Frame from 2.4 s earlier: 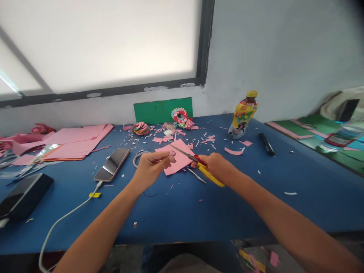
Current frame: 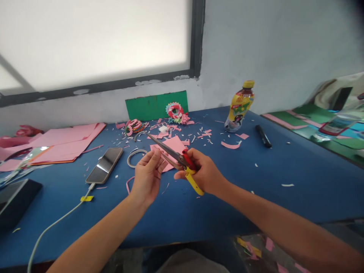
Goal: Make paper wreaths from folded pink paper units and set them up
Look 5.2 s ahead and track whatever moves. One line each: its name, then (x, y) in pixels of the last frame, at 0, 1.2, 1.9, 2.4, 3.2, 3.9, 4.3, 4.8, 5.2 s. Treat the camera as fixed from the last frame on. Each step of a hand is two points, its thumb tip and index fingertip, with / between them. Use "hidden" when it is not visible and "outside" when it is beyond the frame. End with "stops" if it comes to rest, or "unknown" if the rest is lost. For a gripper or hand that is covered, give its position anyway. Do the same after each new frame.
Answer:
red and yellow scissors: (183, 163) (190, 159) (189, 158) (188, 158) (188, 159) (190, 158) (188, 159) (194, 152) (206, 148)
folded pink paper strip: (170, 161) (171, 157) (171, 159) (170, 159) (169, 159) (170, 158) (170, 160) (168, 157) (152, 144)
left hand: (161, 150)/(159, 151) (173, 158)/(175, 159) (176, 161)/(177, 162) (174, 159)/(176, 160) (178, 163)/(176, 164) (176, 160)/(175, 156) (178, 166)/(177, 167) (171, 156)/(171, 157) (151, 145)/(151, 143)
right hand: (174, 176)/(183, 163) (180, 170)/(190, 159) (178, 175)/(188, 162) (176, 176)/(187, 161) (177, 175)/(187, 162) (176, 174)/(188, 160) (177, 176)/(186, 162) (180, 169)/(189, 158) (184, 161)/(193, 157)

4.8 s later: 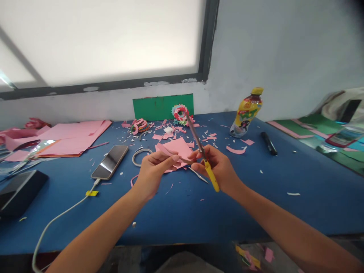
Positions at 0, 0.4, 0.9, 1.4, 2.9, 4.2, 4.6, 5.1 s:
red and yellow scissors: (202, 154) (215, 150) (189, 168) (188, 172) (192, 176) (192, 165) (201, 151) (195, 148)
folded pink paper strip: (177, 157) (162, 143) (146, 132) (166, 147) (172, 146) (163, 144) (172, 143) (190, 152)
left hand: (180, 156)/(180, 157) (161, 144)/(161, 143) (135, 136)/(135, 135) (162, 146)/(163, 148) (174, 144)/(174, 145) (171, 140)/(169, 141) (181, 144)/(181, 146) (199, 163)/(196, 160)
right hand: (189, 169)/(197, 159) (193, 162)/(201, 159) (177, 180)/(186, 172) (174, 182)/(184, 174) (178, 181)/(183, 178) (182, 162)/(185, 176) (196, 153)/(202, 154) (196, 149)/(194, 150)

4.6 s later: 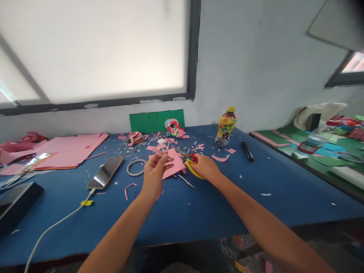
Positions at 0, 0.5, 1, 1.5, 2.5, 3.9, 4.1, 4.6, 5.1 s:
red and yellow scissors: (188, 159) (181, 157) stops
folded pink paper strip: (161, 152) (177, 160) (180, 166) (177, 168) (179, 169) (174, 166) (174, 165) (175, 168) (175, 168)
left hand: (168, 154)/(169, 155) (183, 169)/(182, 167) (182, 171)/(182, 171) (180, 175)/(179, 174) (180, 175)/(181, 178) (172, 168)/(169, 166) (172, 169)/(168, 166) (174, 171)/(174, 167) (172, 173)/(176, 170)
right hand: (185, 161)/(191, 162) (183, 158)/(183, 159) (180, 164)/(180, 161) (177, 169)/(179, 163) (180, 166)/(183, 167) (180, 168)/(178, 165) (180, 169)/(178, 165) (180, 172)/(177, 167) (179, 172)/(176, 168)

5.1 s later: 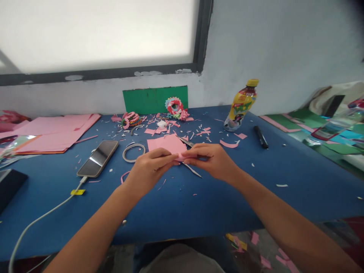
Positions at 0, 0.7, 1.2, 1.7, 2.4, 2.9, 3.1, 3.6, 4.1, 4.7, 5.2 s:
folded pink paper strip: (180, 157) (180, 160) (179, 162) (179, 160) (178, 158) (177, 157) (177, 156) (176, 154) (177, 165) (182, 160) (182, 162)
left hand: (175, 162)/(181, 159) (175, 163)/(178, 161) (176, 161)/(180, 163) (176, 166)/(181, 158) (177, 159)/(176, 152) (175, 156)/(175, 150) (174, 154)/(174, 149) (174, 153)/(173, 150) (180, 165)/(182, 162) (183, 167)/(183, 163) (183, 163)/(183, 168)
right hand: (185, 162)/(180, 157) (183, 159)/(182, 157) (183, 160)/(180, 165) (185, 159)/(178, 161) (185, 158)/(177, 158) (183, 159)/(175, 158) (181, 158)/(174, 157) (185, 158)/(178, 155) (186, 167)/(178, 167) (184, 159)/(182, 156) (182, 158)/(181, 152)

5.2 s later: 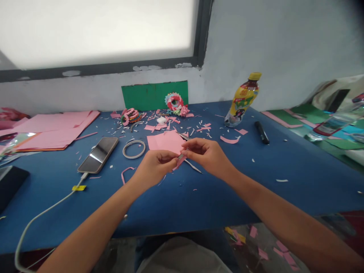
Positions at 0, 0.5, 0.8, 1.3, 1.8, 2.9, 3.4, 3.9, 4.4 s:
folded pink paper strip: (181, 158) (181, 157) (182, 155) (182, 156) (179, 155) (175, 171) (176, 165) (175, 164) (177, 161)
left hand: (182, 159)/(183, 163) (181, 159)/(181, 163) (184, 160)/(185, 159) (182, 161)/(185, 161) (177, 158)/(181, 154) (181, 170)/(180, 178) (180, 167)/(176, 175) (178, 171)/(177, 174) (176, 166)/(175, 170)
right hand: (182, 153)/(181, 148) (181, 154)/(180, 148) (184, 152)/(183, 146) (187, 153)/(187, 146) (187, 153)/(185, 145) (185, 166)/(178, 166) (178, 166)/(176, 166) (179, 165)/(177, 164) (182, 163)/(179, 161)

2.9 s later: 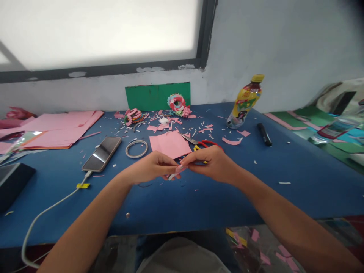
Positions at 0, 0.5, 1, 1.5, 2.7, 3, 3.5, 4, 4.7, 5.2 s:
folded pink paper strip: (177, 171) (178, 165) (178, 164) (179, 161) (179, 157) (176, 162) (173, 168) (173, 171) (174, 169) (176, 165)
left hand: (183, 169)/(182, 178) (182, 167)/(178, 175) (180, 171)/(180, 173) (178, 165)/(178, 170) (127, 149)/(113, 142) (116, 151)/(97, 141) (106, 146)/(102, 147) (102, 148)/(106, 150) (108, 159)/(106, 148) (106, 162)/(105, 148)
right hand: (187, 166)/(181, 166) (180, 166)/(179, 166) (181, 165)/(179, 164) (184, 163)/(181, 161) (193, 153)/(181, 154) (190, 156)/(179, 157) (189, 161)/(177, 164) (190, 165)/(176, 165) (188, 163)/(176, 164) (187, 160)/(178, 161)

